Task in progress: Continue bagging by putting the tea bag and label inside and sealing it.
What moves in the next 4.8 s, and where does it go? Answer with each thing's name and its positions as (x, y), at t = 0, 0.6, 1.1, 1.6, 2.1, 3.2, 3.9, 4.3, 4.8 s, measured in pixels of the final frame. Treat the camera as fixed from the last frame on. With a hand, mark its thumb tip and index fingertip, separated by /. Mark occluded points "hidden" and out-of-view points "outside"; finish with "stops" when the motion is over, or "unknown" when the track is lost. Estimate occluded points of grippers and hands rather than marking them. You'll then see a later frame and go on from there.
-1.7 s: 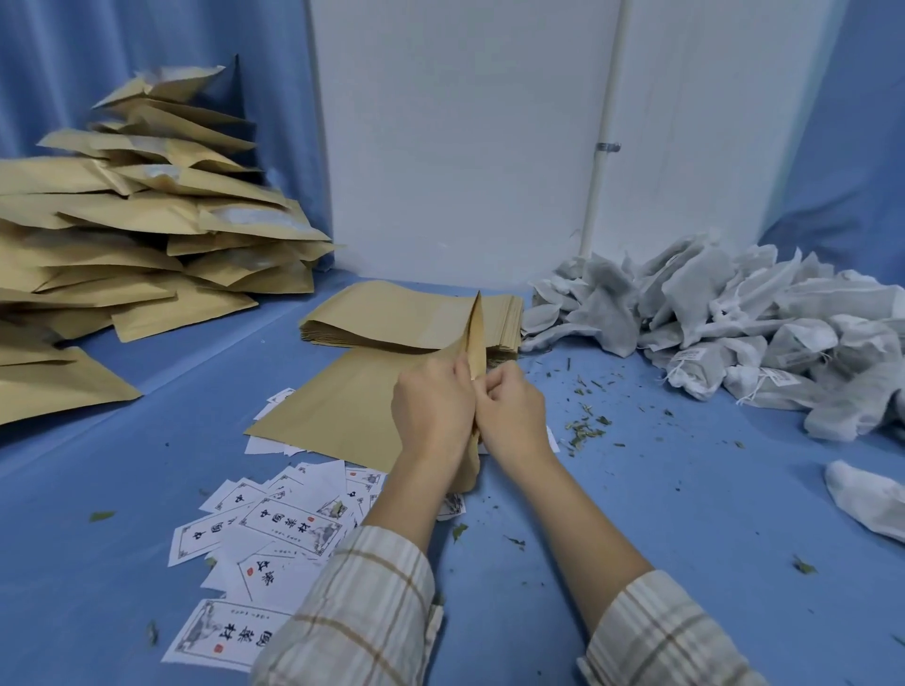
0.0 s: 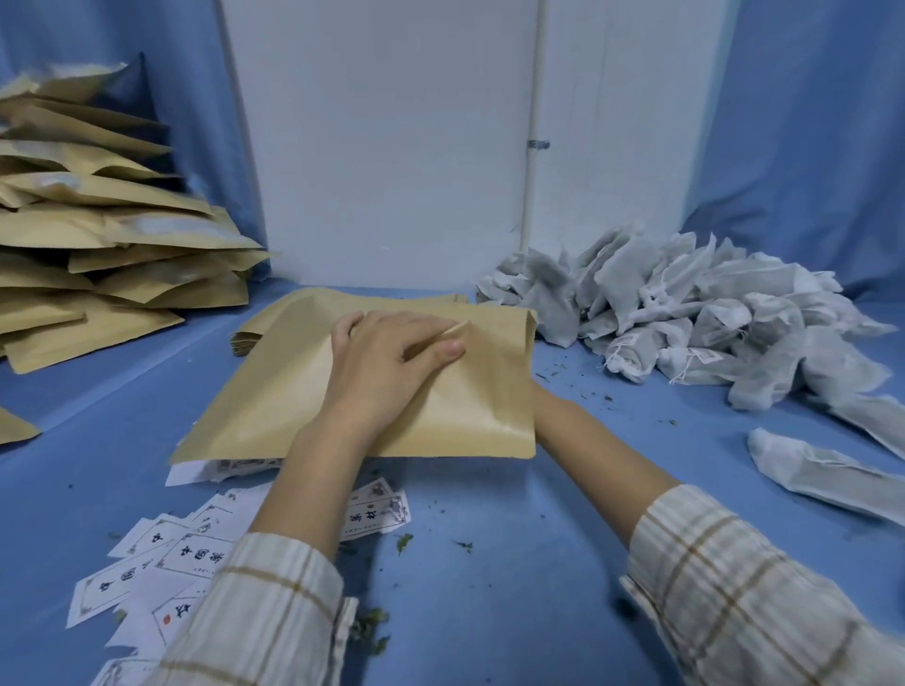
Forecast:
kraft paper pouch with window: (375, 382) (446, 394) (443, 384) (487, 372) (466, 388) (469, 390) (462, 389) (499, 382) (497, 379)
white mesh tea bag: (636, 351) (644, 345) (637, 329) hidden hidden hidden hidden hidden hidden
white mesh tea bag: (718, 322) (718, 322) (718, 322) (718, 322) (718, 322) (719, 362) (622, 339) hidden hidden
left hand: (462, 333)/(470, 325) (531, 329)/(535, 327) (524, 331)/(523, 326) (561, 328)/(560, 320) (554, 344)/(556, 336) (558, 340)/(562, 331) (548, 329)/(548, 325) (584, 338)/(590, 332) (583, 333)/(585, 335)
right hand: (470, 378)/(467, 366) (615, 366)/(620, 339) (689, 323)/(680, 340) (565, 348)/(553, 340) (664, 380)/(670, 357) (648, 363)/(628, 339) (636, 323)/(644, 333) (577, 367)/(577, 377) unknown

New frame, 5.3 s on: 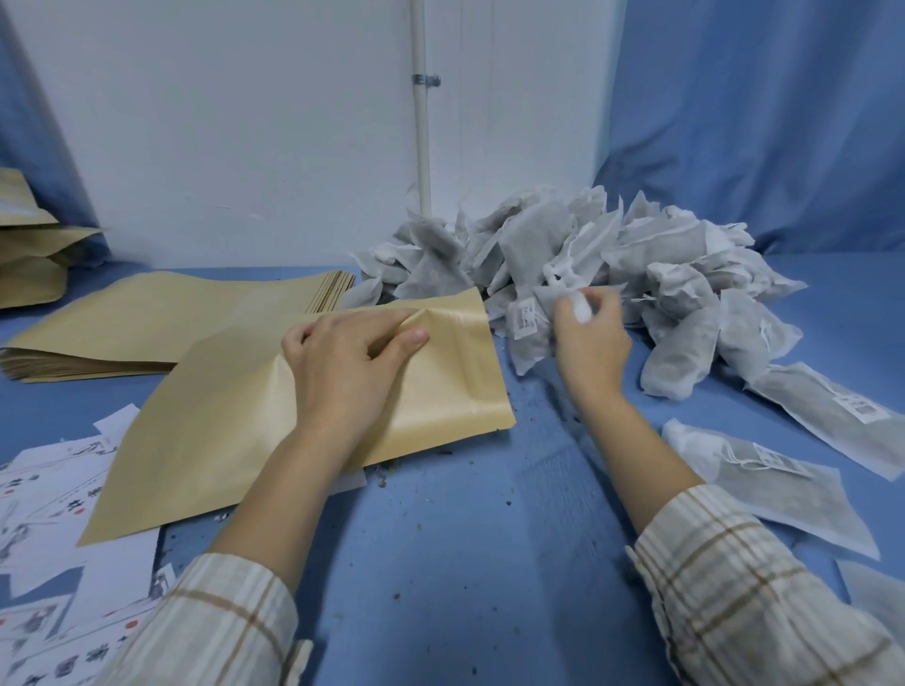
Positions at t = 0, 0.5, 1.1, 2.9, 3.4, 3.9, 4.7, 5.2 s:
kraft paper pouch with window: (304, 407) (385, 403) (364, 406) outside outside outside outside outside
white mesh tea bag: (679, 354) (679, 354) (648, 347) hidden hidden hidden hidden hidden
white paper label: hidden hidden hidden (323, 476) (323, 476) (301, 474) hidden hidden
left hand: (416, 315)/(422, 316) (491, 327)/(498, 319) (480, 321)/(487, 314) outside outside (25, 405)/(56, 389) outside/(13, 256) unknown
right hand: (563, 300)/(568, 296) (541, 378)/(469, 367) (623, 378)/(650, 352) unknown

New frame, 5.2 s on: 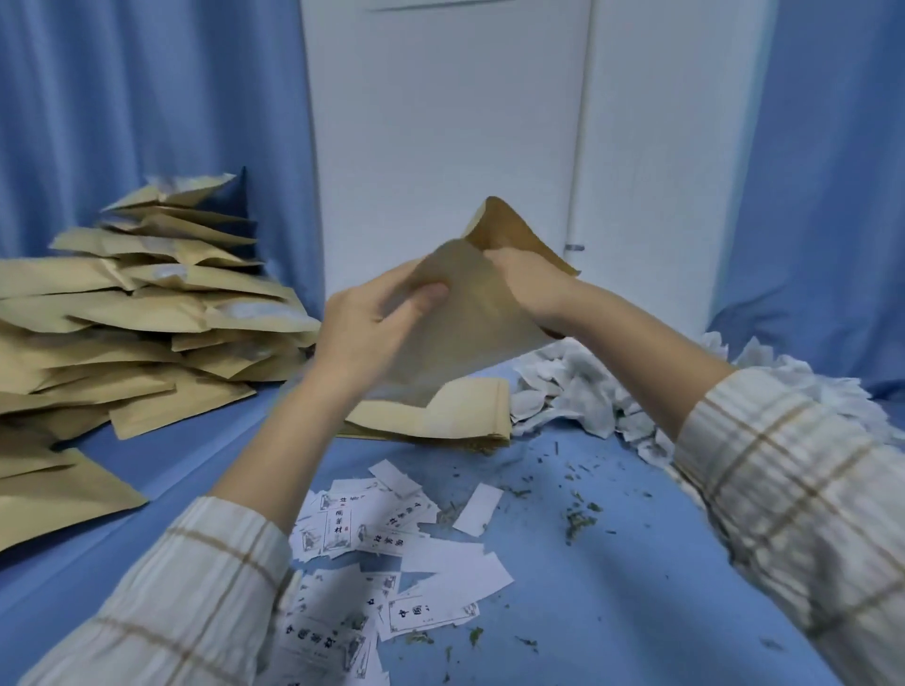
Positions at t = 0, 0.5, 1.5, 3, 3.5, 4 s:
kraft paper pouch with window: (445, 318) (480, 367) (501, 418) (507, 429) (489, 435) (527, 447)
left hand: (447, 283)/(455, 256) (433, 267)/(445, 272) (448, 273)/(452, 279) (450, 300)/(448, 315) (416, 302)/(417, 314) (409, 291)/(431, 320)
right hand: (468, 284)/(474, 309) (516, 320)/(568, 303) (510, 277)/(538, 272) (462, 317)/(481, 312) (501, 303)/(557, 299) (437, 280)/(493, 308)

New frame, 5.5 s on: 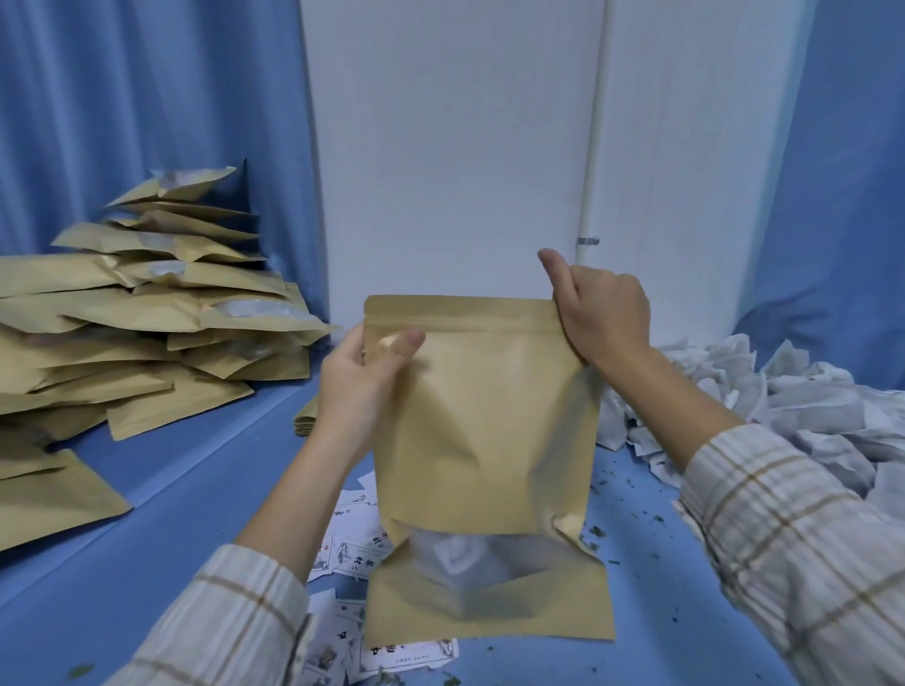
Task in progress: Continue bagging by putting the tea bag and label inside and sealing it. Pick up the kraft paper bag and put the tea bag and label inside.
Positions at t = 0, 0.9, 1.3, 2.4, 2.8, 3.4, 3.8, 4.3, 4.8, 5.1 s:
kraft paper pouch with window: (488, 467) (405, 405) outside outside stops
kraft paper pouch with window: (308, 410) (308, 410) (308, 410) (386, 394) (352, 387) (310, 459) (291, 555) (306, 575) (311, 598) (316, 567)
left hand: (434, 335)/(414, 336) (296, 424)/(328, 437) outside/(82, 369) (376, 417)/(373, 427) (355, 399)/(366, 399) (283, 492)/(320, 418) (427, 516)/(381, 456) (428, 477)/(418, 479) (401, 487)/(416, 525) (382, 492)/(388, 515)
right hand: (546, 253)/(573, 311) (454, 402)/(444, 403) outside (391, 434)/(389, 426) (369, 427)/(356, 408) (440, 394)/(414, 417) (428, 493)/(425, 493) (415, 518)/(407, 518) (411, 511)/(405, 516) (464, 506)/(462, 509)

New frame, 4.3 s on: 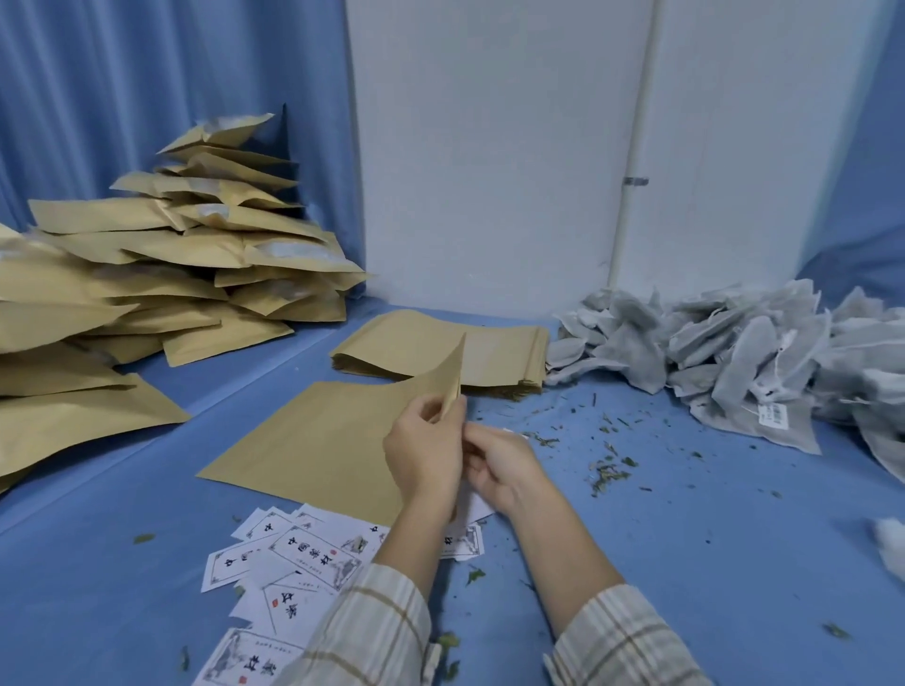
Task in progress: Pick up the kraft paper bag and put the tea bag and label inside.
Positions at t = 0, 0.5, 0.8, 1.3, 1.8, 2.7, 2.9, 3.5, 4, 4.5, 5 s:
kraft paper pouch with window: (339, 438) (343, 454) (349, 438) (364, 403) (387, 413) (455, 404) (536, 444) (671, 494) (662, 484) (712, 486) (728, 522)
white mesh tea bag: (892, 547) (892, 547) (892, 547) (892, 547) (892, 547) (892, 547) (892, 547) outside outside hidden hidden
left hand: (459, 394)/(449, 397) (432, 402)/(446, 437) (414, 405)/(419, 429) (458, 447)/(458, 445) (474, 402)/(470, 424) (519, 380)/(520, 362) (607, 404)/(602, 389) (762, 482)/(763, 451) (744, 458)/(740, 434) (786, 469)/(795, 442) (857, 500)/(832, 489)
right hand: (445, 433)/(437, 428) (441, 426)/(436, 427) (494, 427)/(492, 431) (455, 420)/(464, 450) (470, 382)/(470, 387) (596, 398)/(586, 408) (659, 400)/(666, 413) outside/(893, 523) outside (808, 496)/(804, 457) (891, 512)/outside

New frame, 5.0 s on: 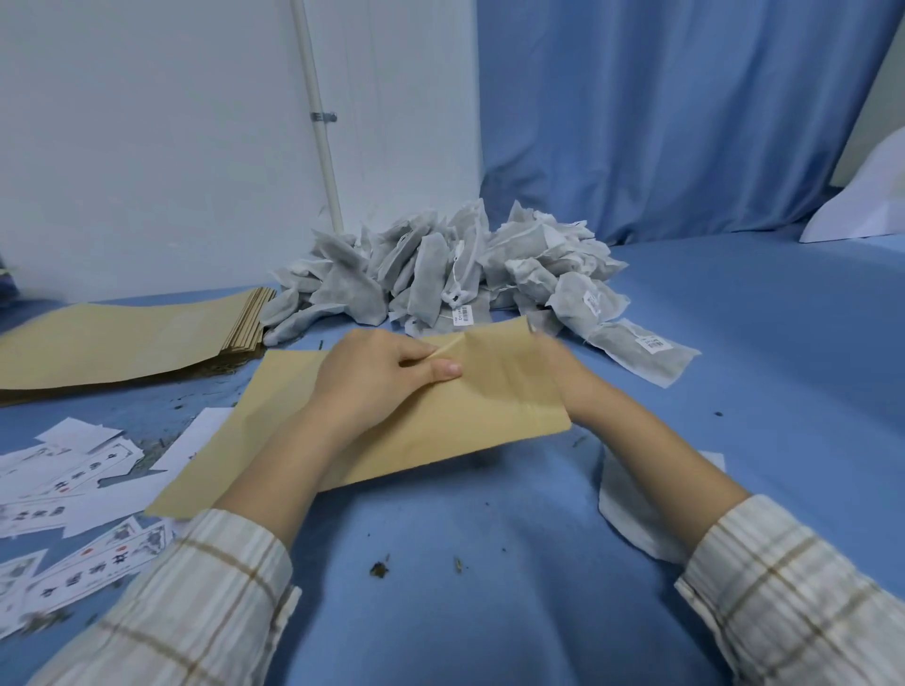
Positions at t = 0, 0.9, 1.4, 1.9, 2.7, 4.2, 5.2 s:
kraft paper pouch with window: (365, 417) (337, 471) (386, 394) (376, 394) (410, 375) (366, 382) (420, 359)
white mesh tea bag: (653, 502) (617, 422) hidden hidden hidden hidden hidden
white mesh tea bag: (643, 351) (643, 351) (643, 351) (662, 356) hidden hidden hidden
white mesh tea bag: (585, 301) (585, 301) (585, 301) (585, 301) (585, 301) (535, 313) hidden
left hand: (462, 361)/(455, 359) (452, 412)/(451, 410) (470, 366)/(464, 348) (466, 335)/(459, 345) (488, 339)/(492, 331) (452, 320)/(437, 335) (481, 325)/(478, 297)
right hand: (506, 362)/(511, 366) (588, 400)/(602, 384) (504, 335)/(508, 343) (595, 335)/(597, 320) (533, 340)/(525, 331) (550, 310)/(558, 305) (500, 356)/(497, 368)

